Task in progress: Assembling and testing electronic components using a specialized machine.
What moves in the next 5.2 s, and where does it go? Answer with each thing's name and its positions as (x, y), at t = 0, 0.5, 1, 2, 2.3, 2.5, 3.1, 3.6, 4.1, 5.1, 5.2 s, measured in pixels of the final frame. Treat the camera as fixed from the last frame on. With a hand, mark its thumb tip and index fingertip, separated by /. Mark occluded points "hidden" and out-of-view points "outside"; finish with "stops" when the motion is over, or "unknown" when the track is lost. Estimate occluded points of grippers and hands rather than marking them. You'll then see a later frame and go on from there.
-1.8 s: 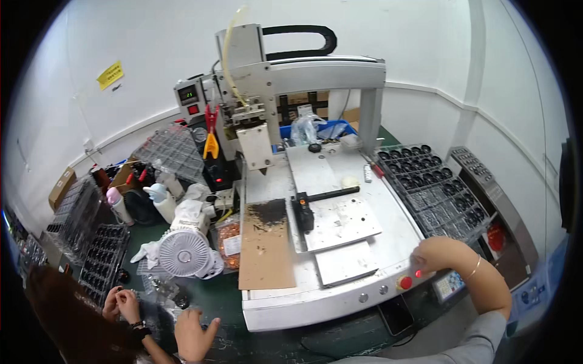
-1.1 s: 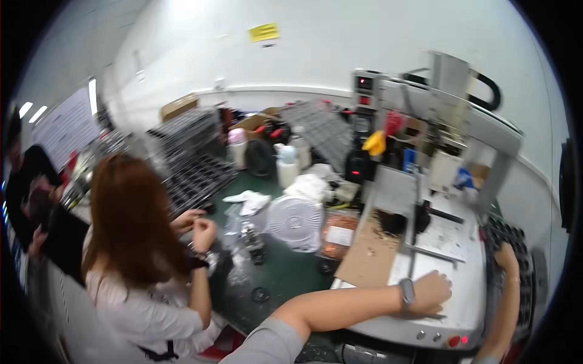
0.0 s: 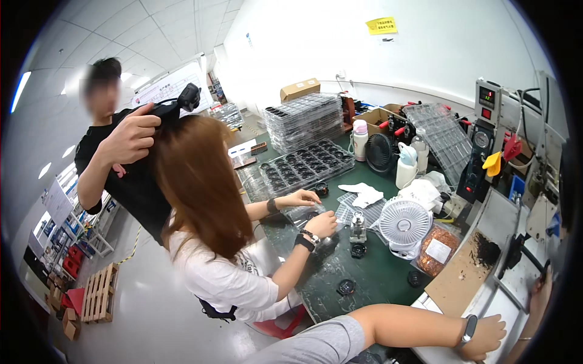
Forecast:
black watch case: (514, 252) (514, 252) (514, 252) (517, 260) (514, 272) (515, 270) (367, 265) (348, 286) (373, 290) stops
black watch case: (545, 271) (544, 274) (539, 274) (514, 292) hidden hidden hidden (516, 255) stops
left hand: (481, 358)/(487, 347) (477, 361)/(489, 348) (487, 350)/(499, 336) (523, 267)/(518, 264) (520, 277)/(516, 276) (519, 276)/(515, 275) (373, 265)/(368, 262) (350, 297)/(348, 287) outside/(455, 360) (476, 360)/(490, 347) (477, 358)/(490, 346)
right hand: (548, 270)/(543, 275) (549, 267)/(546, 275) (543, 268)/(543, 271) (518, 289)/(513, 282) (519, 264)/(522, 258) (513, 268)/(516, 263) (502, 246)/(506, 250) unknown

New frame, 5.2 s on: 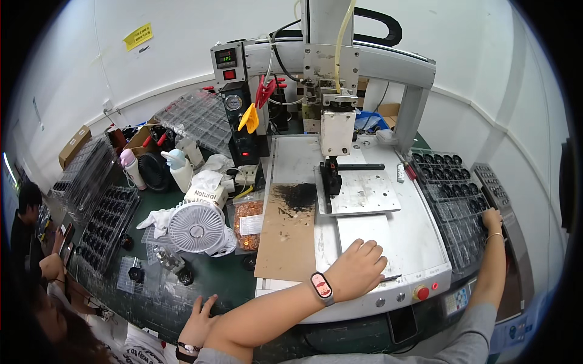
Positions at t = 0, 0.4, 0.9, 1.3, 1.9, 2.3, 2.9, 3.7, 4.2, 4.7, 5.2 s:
black watch case: (333, 177) (333, 177) (333, 177) (333, 177) (333, 177) (336, 197) (346, 206) (317, 267) (213, 297) (204, 314) (203, 316)
black watch case: (485, 218) (487, 217) (435, 173) (386, 172) (367, 191) (358, 214) (352, 178) (344, 193) (338, 203) stops
left hand: (379, 277)/(382, 261) (379, 277)/(382, 261) (380, 277)/(380, 261) (378, 280)/(381, 262) (359, 231)/(351, 216) (343, 202)/(331, 199) (352, 207)/(344, 212) (327, 255)/(314, 275) (217, 295)/(210, 301) (207, 316)/(202, 317) (294, 312)/(283, 295)
right hand: (487, 213)/(491, 212) (487, 211)/(491, 211) (445, 158)/(443, 167) (388, 167)/(387, 166) (367, 189)/(365, 173) (361, 208)/(346, 196) (351, 177)/(347, 171) (323, 189)/(334, 186) (377, 236)/(374, 209) (369, 320)/(383, 296) (372, 310)/(387, 292)

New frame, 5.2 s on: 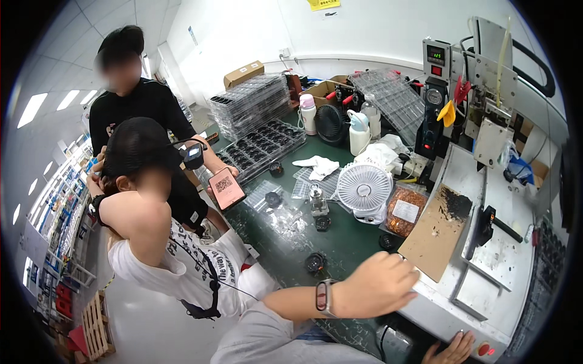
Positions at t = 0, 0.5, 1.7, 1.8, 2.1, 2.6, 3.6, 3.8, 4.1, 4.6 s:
cardboard sheet with black residue: (436, 232) (436, 232) (439, 224) (439, 224) (443, 224) (446, 223) (446, 224) (446, 224) (445, 222) (444, 216)
left hand: (411, 296)/(415, 276) (465, 201)/(468, 173) (459, 214)/(449, 175) (459, 214)/(449, 175) (464, 215)/(447, 175) (464, 215)/(449, 177) unknown
right hand: (438, 341)/(462, 332) (437, 339)/(459, 329) (439, 337)/(462, 330) (439, 337)/(462, 330) (440, 341)/(459, 334) (438, 343)/(456, 336) (439, 343)/(456, 336) (439, 343)/(457, 336) (438, 353)/(460, 344) outside/(487, 357)

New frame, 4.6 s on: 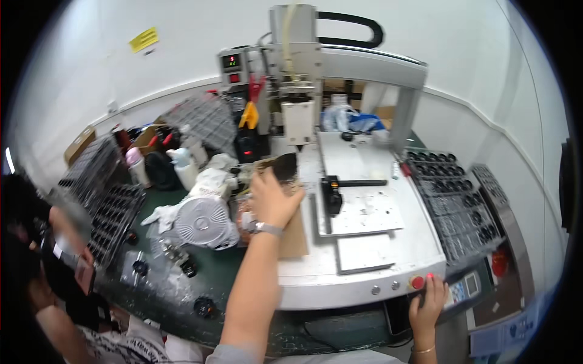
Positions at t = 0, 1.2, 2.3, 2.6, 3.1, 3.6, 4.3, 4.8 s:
black watch case: (333, 195) (333, 195) (333, 195) (333, 195) (333, 195) (332, 194) (330, 194) (315, 206)
black watch case: hidden (410, 135) (389, 163) (390, 163) (389, 164) (390, 163) (375, 165) (357, 196)
cardboard sheet with black residue: (282, 209) (287, 212) (277, 223) stops
left hand: (298, 192)/(265, 170) (327, 194)/(317, 183) (321, 199)/(313, 188) (322, 199)/(314, 188) (322, 199)/(314, 188) (330, 197)/(323, 197) (330, 198)/(316, 190) (341, 182)/(324, 163)
right hand: (420, 297)/(429, 277) (417, 133)/(415, 131) (393, 156)/(392, 159) (393, 155)/(393, 160) (393, 157)/(393, 161) (393, 157)/(392, 161) (372, 162)/(371, 163) (357, 189)/(352, 186)

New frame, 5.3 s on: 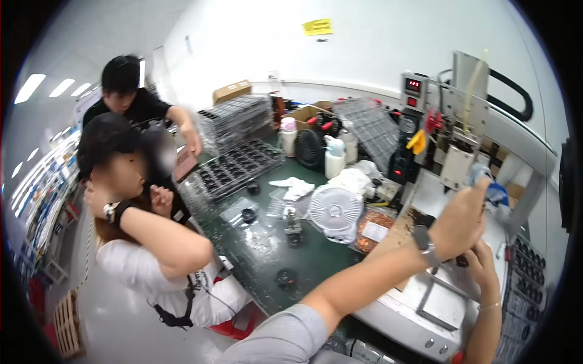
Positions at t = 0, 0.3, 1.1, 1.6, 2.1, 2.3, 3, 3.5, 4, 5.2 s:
black watch case: (424, 244) (410, 245) (292, 242) (286, 274) (285, 276) (285, 271) stops
black watch case: (465, 258) (462, 228) (446, 246) (448, 247) (445, 242) (446, 245) (451, 223) stops
left hand: (473, 216)/(477, 178) (410, 248)/(408, 212) (295, 262)/(297, 245) (278, 279)/(284, 269) (280, 284)/(287, 270) (331, 288)/(344, 272) (452, 257)/(452, 229) (422, 250)/(418, 214) (429, 230)/(416, 200) (430, 232)/(417, 206)
right hand: (466, 250)/(465, 245) (462, 226)/(465, 223) (454, 231)/(455, 233) (445, 219)/(449, 223) (458, 232)/(456, 222) (460, 250)/(455, 239) (397, 357)/(420, 345) (403, 352)/(424, 345) (403, 353)/(424, 345) unknown

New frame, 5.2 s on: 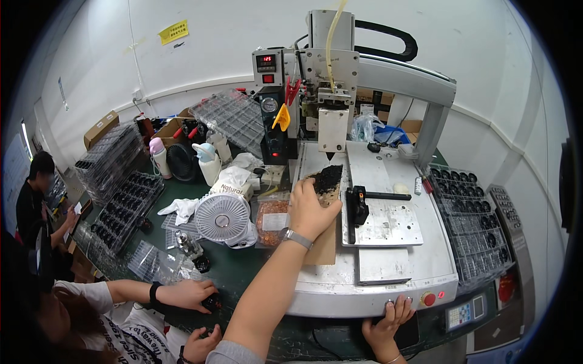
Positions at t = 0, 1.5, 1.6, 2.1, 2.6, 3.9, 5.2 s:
black watch case: hidden (494, 237) (494, 236) (452, 171) (402, 184) (387, 195) (359, 211)
left hand: (335, 201)/(311, 180) (337, 208)/(326, 186) (350, 213)/(350, 194) (373, 254)/(377, 249) (379, 266)/(377, 262) (366, 220)/(362, 219) (357, 205)/(348, 205)

